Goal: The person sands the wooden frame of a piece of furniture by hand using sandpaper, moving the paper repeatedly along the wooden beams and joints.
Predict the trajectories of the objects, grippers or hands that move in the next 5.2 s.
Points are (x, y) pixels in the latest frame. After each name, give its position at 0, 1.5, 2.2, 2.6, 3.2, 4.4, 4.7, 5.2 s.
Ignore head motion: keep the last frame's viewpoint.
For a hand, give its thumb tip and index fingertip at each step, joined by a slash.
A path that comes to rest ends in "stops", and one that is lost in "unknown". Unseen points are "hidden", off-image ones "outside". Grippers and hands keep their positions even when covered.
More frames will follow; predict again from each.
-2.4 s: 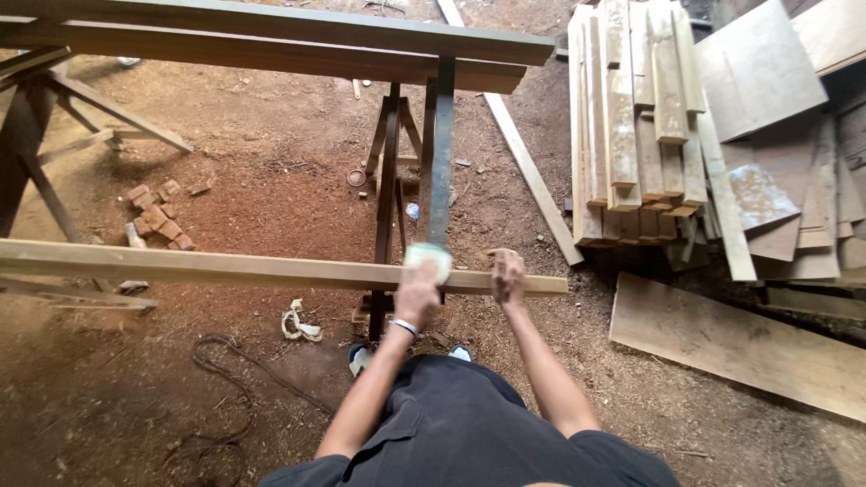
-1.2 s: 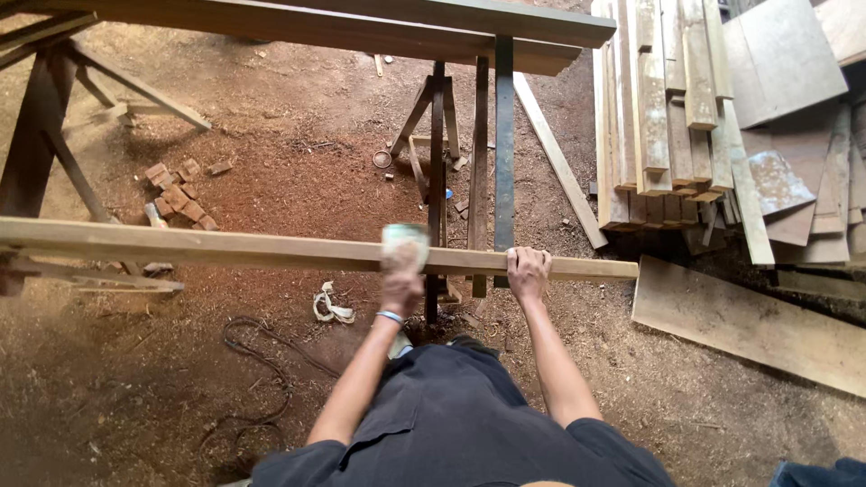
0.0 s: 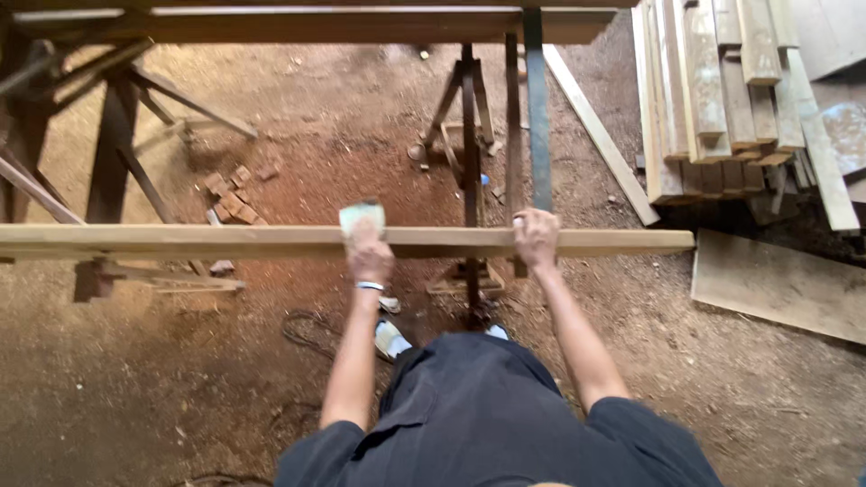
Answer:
pale green sandpaper sheet: (361, 223) (407, 210) (381, 199) (288, 197) (292, 222) (343, 199) (313, 203) (303, 204)
left hand: (378, 239)/(370, 221) (411, 236)/(415, 212) (382, 226)/(385, 202) (304, 222)/(295, 193) (307, 248)/(297, 221) (355, 225)/(353, 205) (337, 212)/(336, 206) (322, 217)/(316, 211)
right hand: (518, 216)/(519, 213) (481, 209)/(486, 217) (426, 181)/(428, 157) (458, 202)/(465, 213) (409, 211)/(415, 215) (404, 205)/(409, 198) (413, 215)/(419, 209) (409, 207)/(418, 202)

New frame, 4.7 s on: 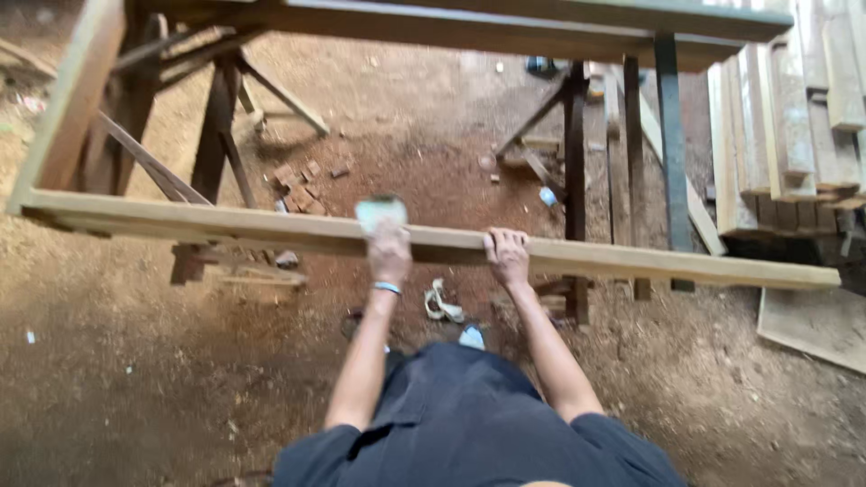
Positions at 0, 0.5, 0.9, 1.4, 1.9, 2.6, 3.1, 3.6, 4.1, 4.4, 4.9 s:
pale green sandpaper sheet: (382, 219) (372, 220) (347, 227) (380, 228) (398, 228) (385, 205) (419, 205) (413, 210) (374, 211) (404, 215) (391, 215)
left hand: (406, 230)/(403, 223) (391, 235)/(383, 227) (369, 244)/(363, 229) (392, 253)/(387, 233) (411, 253)/(406, 242) (403, 225)/(399, 205) (432, 227)/(426, 210) (420, 232)/(422, 215) (389, 224)/(387, 209) (417, 238)/(412, 220) (412, 235)/(406, 218)
right hand: (487, 238)/(490, 232) (481, 229)/(487, 224) (461, 235)/(465, 229) (469, 234)/(472, 229) (466, 234)/(471, 226) (454, 220)/(460, 211) (454, 218)/(461, 206) (476, 215)/(480, 214) (475, 219)/(480, 218) (470, 220)/(475, 220) (469, 221)/(473, 222)

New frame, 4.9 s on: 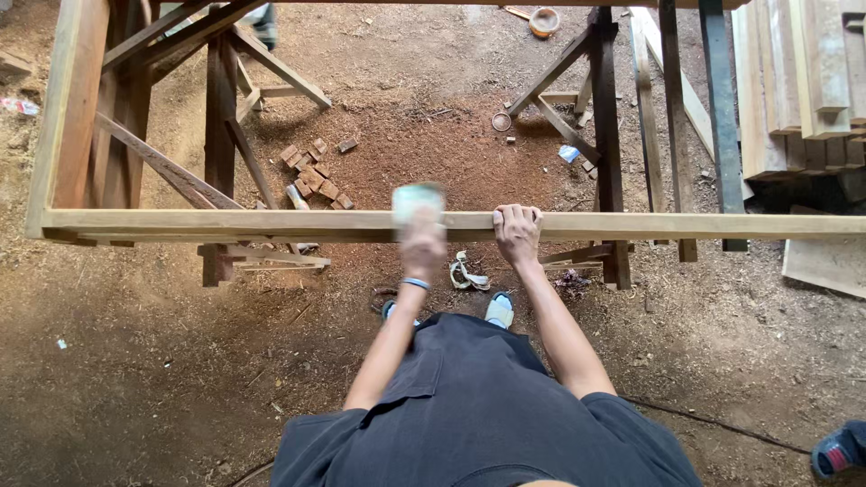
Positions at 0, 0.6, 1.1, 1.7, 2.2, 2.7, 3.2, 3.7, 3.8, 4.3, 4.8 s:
pale green sandpaper sheet: (418, 206) (377, 209) (327, 210) (365, 208) (396, 200) (387, 198) (406, 205) (376, 210) (383, 211) (378, 208) (346, 205)
left hand: (440, 226)/(434, 208) (404, 226)/(391, 210) (353, 226)/(344, 207) (375, 233)/(371, 216) (419, 228)/(410, 203) (398, 222)/(398, 200) (420, 224)/(418, 203) (391, 228)/(386, 213) (395, 233)/(390, 213) (388, 229)/(385, 208) (364, 217)/(360, 208)
right hand: (498, 211)/(501, 212) (499, 212)/(501, 211) (500, 203)/(501, 201) (424, 213)/(429, 191) (428, 209)/(433, 197) (430, 211)/(434, 195) (431, 217)/(435, 202) (426, 216)/(432, 206) (429, 214)/(434, 205) (431, 208)/(436, 205) (435, 211)/(441, 208)

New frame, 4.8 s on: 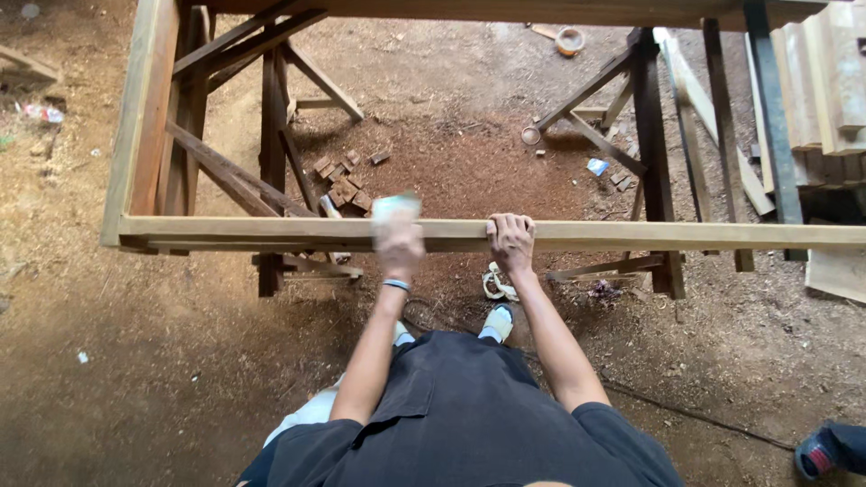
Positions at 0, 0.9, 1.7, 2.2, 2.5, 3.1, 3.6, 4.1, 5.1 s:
pale green sandpaper sheet: (396, 214) (415, 224) (348, 216) (399, 202) (388, 193) (347, 195) (339, 210) (407, 212) (357, 176)
left hand: (415, 226)/(410, 216) (425, 246)/(425, 226) (376, 231)/(366, 214) (407, 221)/(412, 210) (407, 205)/(402, 188) (375, 210)/(364, 193) (365, 224)/(357, 206) (419, 240)/(419, 217) (381, 189)/(373, 169)
right hand: (489, 222)/(493, 219) (491, 223)/(493, 221) (490, 222)/(494, 219) (502, 218)/(506, 215) (508, 218)/(513, 215) (516, 213)/(516, 212) (453, 220)/(459, 210) (452, 222)/(458, 208) (455, 222)/(469, 208)

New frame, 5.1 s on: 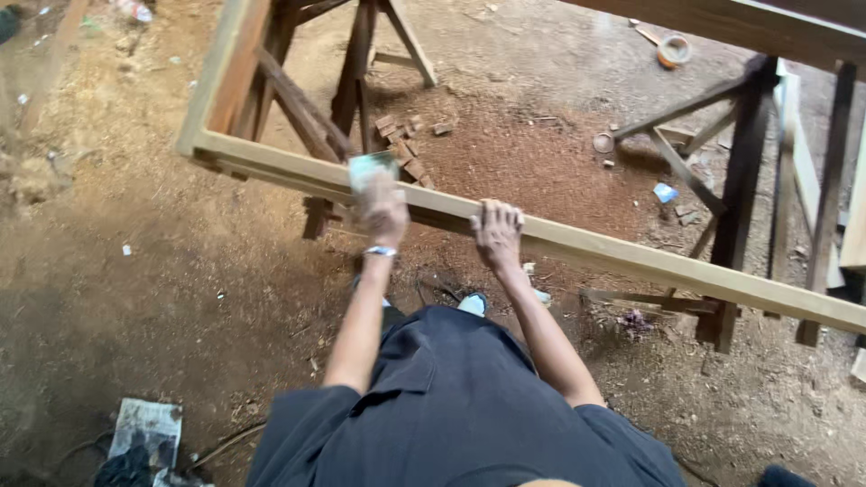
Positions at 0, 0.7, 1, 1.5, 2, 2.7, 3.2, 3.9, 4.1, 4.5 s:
pale green sandpaper sheet: (374, 173) (370, 186) (368, 195) (378, 192) (272, 161) (261, 182) (290, 174) (295, 186) (284, 214) (247, 241)
left hand: (398, 186)/(389, 166) (389, 202)/(385, 179) (370, 218)/(382, 199) (389, 218)/(386, 194) (303, 169)/(288, 153) (288, 182)/(274, 168) (309, 194)/(309, 173) (316, 206)/(306, 184) (307, 234)/(297, 209) (269, 256)/(260, 234)
right hand: (472, 217)/(486, 202) (469, 207)/(472, 192) (430, 195)/(434, 192) (429, 193)/(435, 192) (411, 145)/(420, 139) (388, 158)/(391, 134) (419, 177)/(424, 156) (440, 198)/(449, 187) (441, 210)/(441, 206) (380, 226)/(388, 223)

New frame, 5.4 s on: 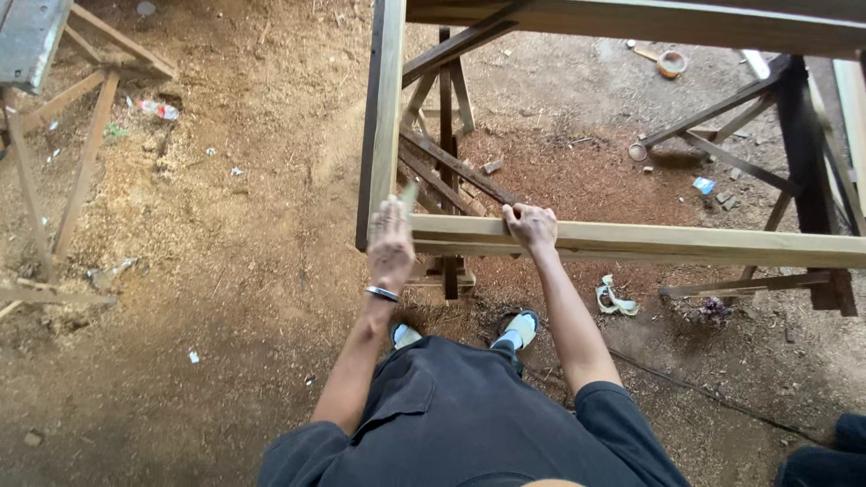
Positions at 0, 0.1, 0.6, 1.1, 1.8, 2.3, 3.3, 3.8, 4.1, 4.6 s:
pale green sandpaper sheet: (405, 203) (394, 211) (363, 237) (368, 233) (378, 203) (373, 203) (403, 189) (411, 194) (411, 175) (411, 142)
left hand: (396, 231)/(401, 201) (388, 238)/(388, 205) (385, 250)/(387, 221) (385, 252)/(389, 227) (406, 216)/(389, 190) (405, 217)/(384, 192) (423, 209)/(414, 181) (425, 212)/(412, 189) (404, 206)/(408, 171) (437, 161)/(428, 133)
right hand: (506, 206)/(515, 222) (505, 206)/(514, 223) (502, 207)/(511, 221) (504, 206)/(513, 217) (509, 208)/(516, 221) (503, 192)/(511, 203) (518, 190)/(524, 201) (519, 186)/(524, 200) (522, 189)/(527, 202) (538, 192)/(540, 201)

